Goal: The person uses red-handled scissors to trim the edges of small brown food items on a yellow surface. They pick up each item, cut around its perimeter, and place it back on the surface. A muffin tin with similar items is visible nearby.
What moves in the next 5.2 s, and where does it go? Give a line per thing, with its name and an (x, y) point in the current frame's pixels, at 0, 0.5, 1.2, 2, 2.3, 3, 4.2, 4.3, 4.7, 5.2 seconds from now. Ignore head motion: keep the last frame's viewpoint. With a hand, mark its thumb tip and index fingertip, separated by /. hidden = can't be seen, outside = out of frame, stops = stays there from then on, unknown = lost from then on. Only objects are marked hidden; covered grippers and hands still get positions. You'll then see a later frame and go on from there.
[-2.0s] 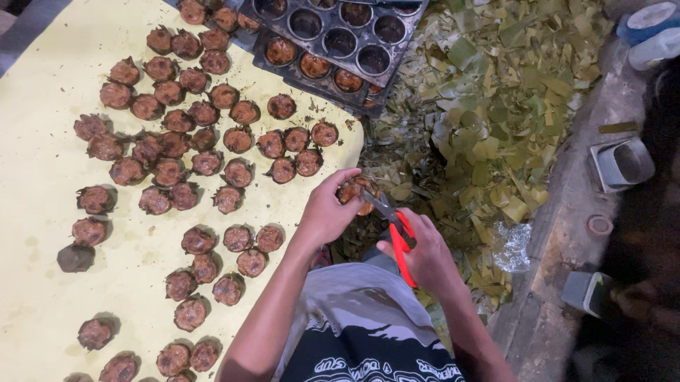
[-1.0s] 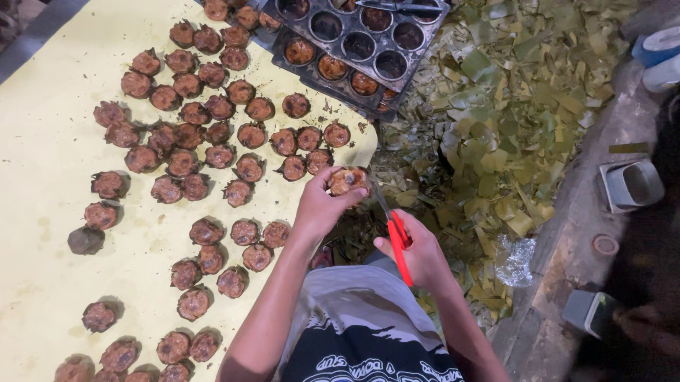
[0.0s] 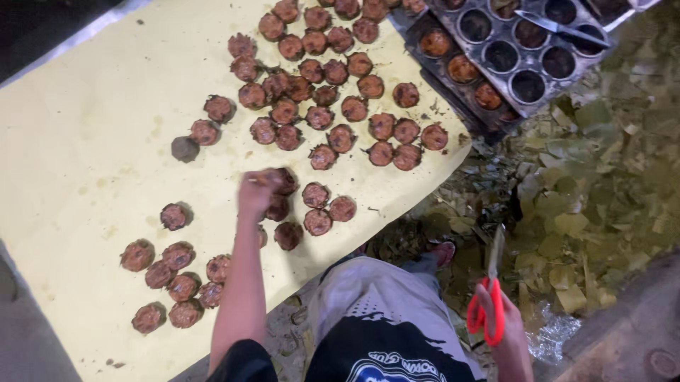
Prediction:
red-handled scissors: (491, 289) (491, 289) (443, 272) (439, 253) (441, 254) (448, 273) (449, 232) (450, 232) (447, 240) (448, 245)
small brown cake: (260, 183) (221, 194) stops
small brown cake: (288, 137) (278, 127) (380, 145) (446, 203) (424, 205) (350, 176) (334, 184) stops
small brown cake: (322, 157) (322, 157) (322, 157) (322, 157) (322, 157) (322, 157) (456, 180) (456, 184) (443, 186) (429, 198)
left hand: (279, 181)/(264, 179) (286, 140)/(272, 146) (368, 159)/(368, 135) (421, 213)/(429, 180) (398, 173)/(421, 180) (354, 176)/(347, 165) (445, 205)/(441, 153) (444, 209)/(444, 159) (426, 195)/(435, 162) (408, 167)/(426, 182)
right hand: (478, 287)/(470, 290) (478, 286)/(472, 293) (430, 281)/(438, 263) (423, 261)/(424, 250) (421, 263)/(436, 250) (431, 284)/(445, 273) (431, 239)/(437, 226) (432, 240)/(434, 231) (433, 248)/(432, 238) (428, 256)/(451, 236)

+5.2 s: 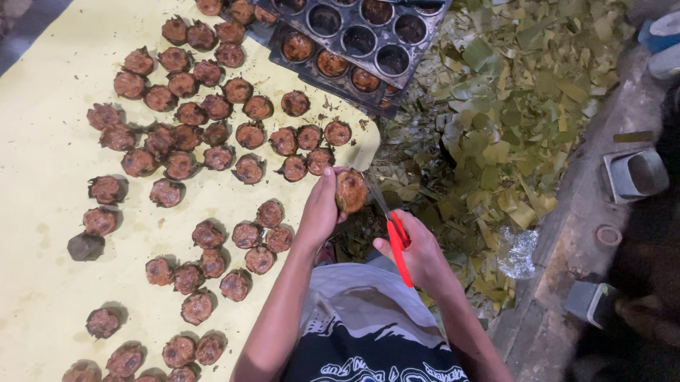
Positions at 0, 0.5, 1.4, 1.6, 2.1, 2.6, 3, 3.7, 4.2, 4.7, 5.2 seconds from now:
red-handled scissors: (392, 225) (380, 226) (444, 257) (438, 256) (393, 225) (394, 223) (402, 227) (407, 231) (406, 235) (414, 246) (459, 267)
small brown cake: (352, 191) (344, 196) (257, 206) (242, 208) stops
small brown cake: (249, 170) (249, 170) (259, 163) (270, 161) (363, 174) (374, 177) (379, 193) (385, 199) (367, 199) (332, 202) (301, 195)
left hand: (325, 169)/(351, 175) (321, 174)/(342, 180) (263, 171)/(243, 172) (273, 162)/(251, 159) (367, 199)/(355, 149) (369, 193)/(357, 162) (362, 187)/(376, 173) (362, 172)/(374, 184) (349, 155)/(362, 177) (343, 199)/(339, 197) (291, 183)/(276, 157)
right hand: (377, 243)/(393, 215) (366, 244)/(375, 226) (431, 273)/(439, 257) (425, 274)/(437, 252) (382, 240)/(388, 224) (382, 237)/(383, 236) (391, 241)/(391, 232) (393, 250)/(402, 230) (394, 252)/(396, 234) (403, 266)/(406, 248) (441, 275)/(446, 279)

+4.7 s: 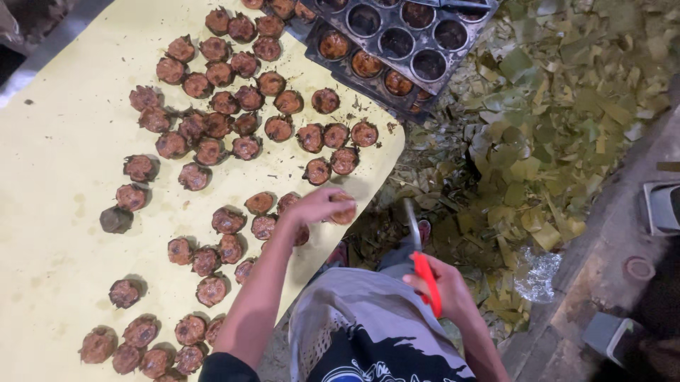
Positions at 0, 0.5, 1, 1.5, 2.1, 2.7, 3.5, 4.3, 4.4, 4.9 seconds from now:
red-handled scissors: (420, 260) (464, 285) (447, 277) (407, 251) (412, 254) (418, 251) (400, 255) (443, 284) (442, 285) (405, 241)
small brown cake: (341, 208) (309, 197) (275, 186) stops
small brown cake: (317, 171) (302, 166) (331, 173) (403, 201) (405, 208) (409, 224) (365, 227) (304, 210) stops
small brown cake: (344, 160) (344, 160) (344, 160) (344, 160) (344, 160) (344, 160) (344, 160) (343, 163) (348, 169) (391, 202)
left hand: (353, 205)/(348, 202) (302, 183)/(289, 156) (322, 174)/(325, 158) (406, 225)/(391, 178) (402, 222)/(387, 184) (390, 208)/(408, 195) (351, 183)/(364, 198) (344, 165)/(328, 156) (349, 168)/(333, 157) (388, 223)/(386, 172)
right hand: (407, 280)/(411, 261) (445, 292)/(450, 296) (430, 290)/(438, 272) (390, 266)/(392, 244) (395, 265)/(395, 251) (401, 267)/(407, 249) (390, 273)/(397, 252) (429, 294)/(430, 283) (426, 295)/(428, 283) (392, 256)/(399, 242)

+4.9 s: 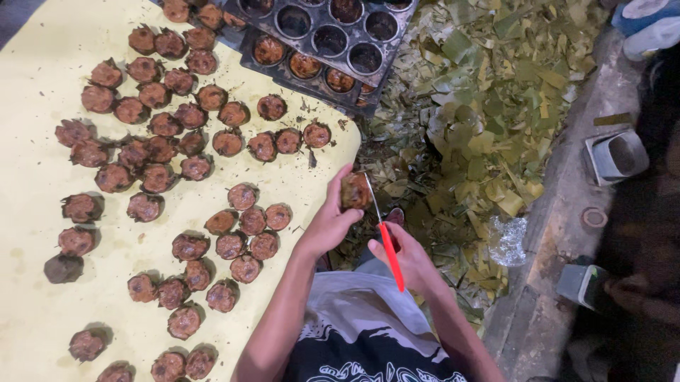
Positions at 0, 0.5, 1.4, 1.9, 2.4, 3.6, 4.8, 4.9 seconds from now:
red-handled scissors: (382, 228) (381, 235) (383, 235) (375, 234) (416, 253) (393, 219) (398, 236) (398, 236)
small brown cake: (356, 191) (350, 195) (338, 200) (321, 198) (282, 187) stops
small brown cake: (288, 140) (288, 140) (288, 140) (288, 140) (292, 137) (376, 178) (367, 196) (369, 200)
left hand: (360, 212)/(351, 163) (344, 199)/(340, 174) (317, 176)/(348, 195) (303, 172)/(337, 183) (285, 153)/(274, 143) (377, 206)/(367, 159) (340, 167)/(367, 195) (345, 167)/(368, 203)
right hand: (371, 244)/(378, 229) (372, 249)/(370, 236) (368, 256)/(380, 226) (366, 254)/(371, 244) (406, 266)/(410, 255) (379, 233)/(382, 228) (382, 254)/(393, 233) (382, 257)/(394, 232)

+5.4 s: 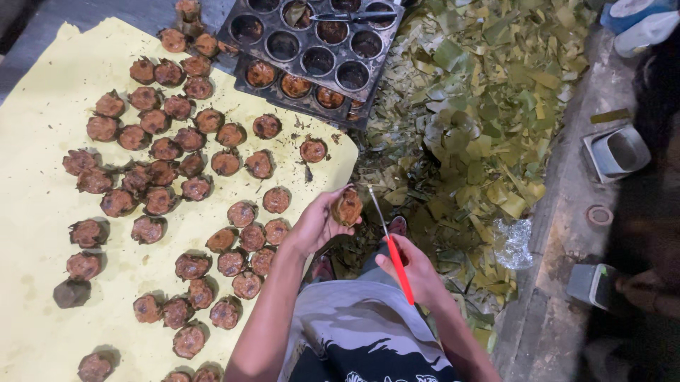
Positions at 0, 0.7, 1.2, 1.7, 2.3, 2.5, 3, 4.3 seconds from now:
red-handled scissors: (390, 242) (371, 252) (423, 252) (423, 242) (394, 227) (395, 227) (387, 239) (403, 259)
small brown cake: (346, 207) (339, 226) (295, 174) (295, 186) stops
small brown cake: (312, 151) (312, 151) (312, 151) (342, 168) (365, 196) (353, 192) (309, 220) (236, 189)
small brown cake: (259, 163) (259, 163) (259, 163) (259, 163) (259, 163) (259, 163) (259, 163) (290, 159)
left hand: (336, 188)/(360, 196) (328, 181)/(350, 220) (304, 180)/(292, 171) (342, 166)/(340, 158) (357, 202)/(362, 176) (332, 178)/(357, 175) (306, 194)/(325, 217) (284, 158)/(274, 152)
right hand: (377, 259)/(382, 242) (363, 270)/(364, 257) (414, 263)/(418, 253) (407, 256)/(416, 236) (381, 244)/(386, 237) (381, 245)/(391, 223) (380, 261)/(384, 243) (392, 277)/(400, 259)

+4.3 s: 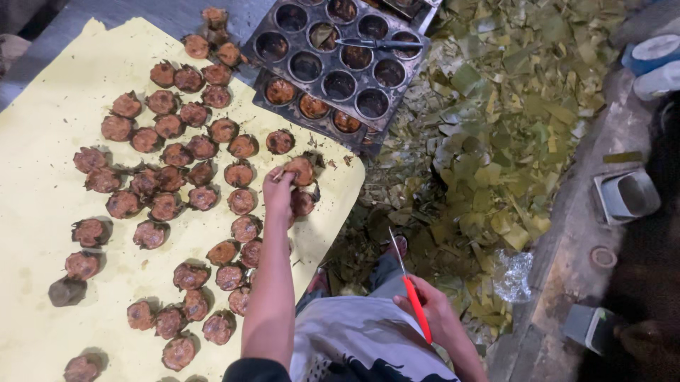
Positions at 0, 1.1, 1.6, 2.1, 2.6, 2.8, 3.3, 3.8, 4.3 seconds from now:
red-handled scissors: (408, 281) (389, 253) (388, 257) (408, 238) (391, 261) (388, 260) (386, 260) (378, 270) (411, 248)
small brown cake: (300, 171) (359, 219) (356, 242) (364, 236) (363, 232) (360, 232) (349, 231) (340, 252) (238, 292)
left hand: (292, 169)/(282, 162) (354, 229)/(355, 193) (349, 234)/(347, 221) (327, 199)/(374, 202) (336, 202)/(360, 205) (333, 201)/(357, 207) (335, 208)/(357, 218) (328, 209)/(341, 233) (251, 283)/(238, 271)
right hand: (397, 300)/(405, 281) (379, 271)/(382, 256) (381, 280)/(382, 261) (394, 251)/(390, 231) (376, 280)/(388, 253) (373, 280)/(384, 258) (380, 282)/(380, 262) (376, 291)/(375, 276) (401, 266)/(403, 255)

